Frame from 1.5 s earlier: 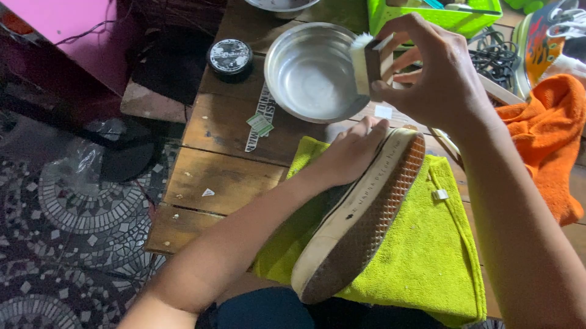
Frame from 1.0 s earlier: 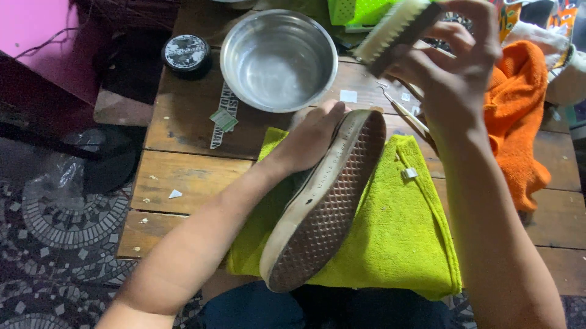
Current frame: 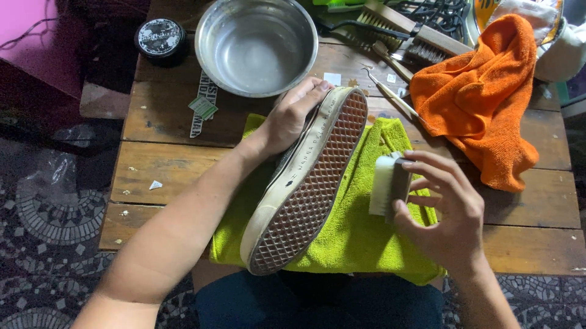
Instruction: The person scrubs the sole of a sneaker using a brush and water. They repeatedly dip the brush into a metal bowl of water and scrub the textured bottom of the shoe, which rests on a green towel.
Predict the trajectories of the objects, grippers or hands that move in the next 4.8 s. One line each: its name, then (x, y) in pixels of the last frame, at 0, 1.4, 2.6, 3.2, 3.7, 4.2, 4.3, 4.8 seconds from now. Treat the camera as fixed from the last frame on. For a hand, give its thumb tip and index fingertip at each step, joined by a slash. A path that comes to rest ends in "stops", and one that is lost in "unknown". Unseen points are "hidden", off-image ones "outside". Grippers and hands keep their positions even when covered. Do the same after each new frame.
wooden scrub brush with white bristles: (390, 187) (365, 143) (338, 164) (344, 167) (329, 211) (336, 181) (347, 153) (342, 170)
left hand: (324, 82)/(336, 100) (322, 80)/(333, 101) (321, 85)/(331, 102) (320, 83)/(333, 101) (322, 82)/(332, 99) (321, 86)/(331, 98) (321, 84)/(334, 97) (322, 84)/(324, 105)
right hand: (399, 201)/(406, 167) (354, 179)/(380, 120) (335, 191)/(346, 139) (333, 207)/(346, 142) (325, 210)/(319, 209) (330, 202)/(336, 156) (341, 190)/(355, 132) (335, 204)/(346, 150)

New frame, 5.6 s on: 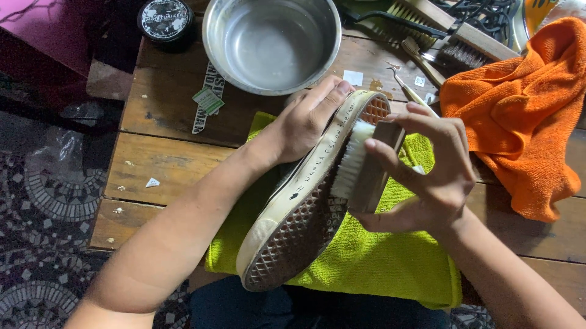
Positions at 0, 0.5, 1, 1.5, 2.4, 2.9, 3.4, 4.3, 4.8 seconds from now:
wooden scrub brush with white bristles: (368, 165) (374, 155) (341, 214) (351, 197) (365, 167) (368, 166) (370, 162) (370, 160) (377, 146)
right hand: (348, 200)/(371, 142) (362, 179)/(385, 130) (334, 265)/(330, 202) (344, 186)/(372, 152) (351, 197)/(371, 138) (350, 207)/(364, 136) (348, 195)/(368, 132) (353, 197)/(397, 129) (358, 184)/(402, 118)

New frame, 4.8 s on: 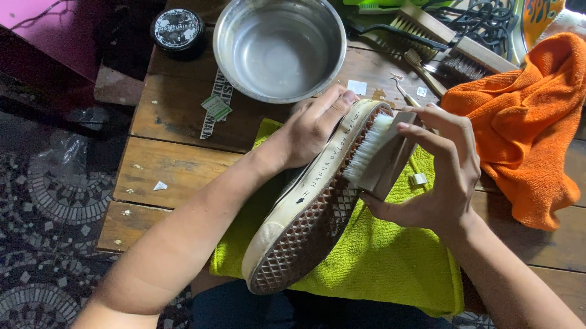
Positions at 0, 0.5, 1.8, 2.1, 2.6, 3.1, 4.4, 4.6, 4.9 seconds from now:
wooden scrub brush with white bristles: (381, 154) (364, 180) (377, 149) (369, 159) (368, 176) (354, 192) (373, 151) (347, 200) (348, 214)
right hand: (362, 190)/(405, 127) (345, 217)/(376, 156) (360, 181)/(399, 120) (357, 189)/(392, 132) (358, 209)/(382, 150) (346, 230)/(362, 169) (361, 182)/(395, 128) (349, 251)/(345, 180) (340, 273)/(341, 197)

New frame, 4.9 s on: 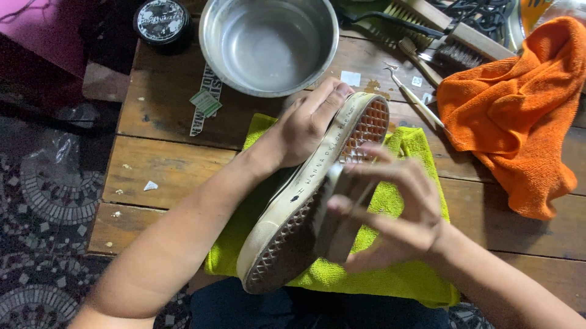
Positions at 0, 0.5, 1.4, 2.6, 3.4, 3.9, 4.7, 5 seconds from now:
wooden scrub brush with white bristles: (342, 213) (360, 171) (381, 137) (368, 161) (354, 188) (372, 145) (371, 165) (408, 162)
right hand: (335, 272)/(335, 196) (352, 206)/(369, 150) (368, 169)/(398, 112) (358, 191)/(380, 136) (354, 228)/(362, 162) (365, 180)/(395, 124) (365, 190)/(381, 142) (425, 209)/(420, 132)

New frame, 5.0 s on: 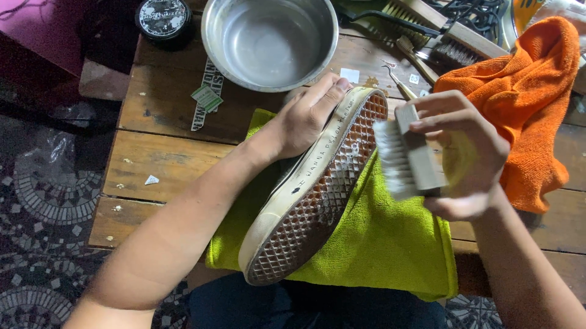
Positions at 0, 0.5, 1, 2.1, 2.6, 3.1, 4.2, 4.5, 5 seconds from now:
wooden scrub brush with white bristles: (408, 153) (442, 138) (455, 161) (455, 98) (360, 173) (388, 142) (376, 133) (364, 164) (385, 122)
lime green towel: (341, 214) (341, 214) (349, 206) (353, 200) (348, 193) stops
left hand: (344, 84)/(337, 107) (337, 88)/(365, 82) (340, 94)/(376, 101) (339, 82)/(365, 87) (359, 91)/(376, 94) (359, 83)/(366, 76) (360, 93)/(378, 85) stops
right hand: (425, 198)/(420, 124) (495, 137)/(429, 118) (513, 172)/(441, 141) (490, 111)/(462, 80) (343, 205)/(368, 155) (370, 178)/(412, 122) (361, 165)/(394, 115) (356, 193)/(365, 146) (372, 161)/(400, 117)

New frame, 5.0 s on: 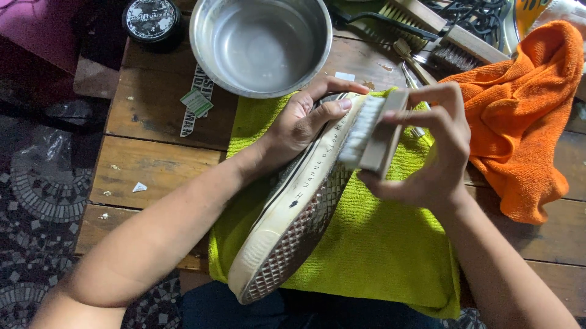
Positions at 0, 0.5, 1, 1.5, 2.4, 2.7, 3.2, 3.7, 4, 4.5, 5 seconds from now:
wooden scrub brush with white bristles: (374, 132) (369, 142) (385, 124) (278, 32) (320, 22) (334, 18) (375, 22) (412, 116) (384, 137) (353, 178) (351, 166)
left hand: (345, 105)/(364, 92) (346, 105)/(366, 93) (348, 103)/(364, 92) (332, 106)/(351, 89) (331, 103)/(349, 93) (333, 123)/(349, 88) (335, 121)/(349, 90) (335, 119)/(348, 94) (338, 119)/(349, 94) stops
right hand: (361, 172)/(389, 126) (357, 180)/(382, 131) (374, 157)/(400, 110) (296, 66)/(258, 12) unknown

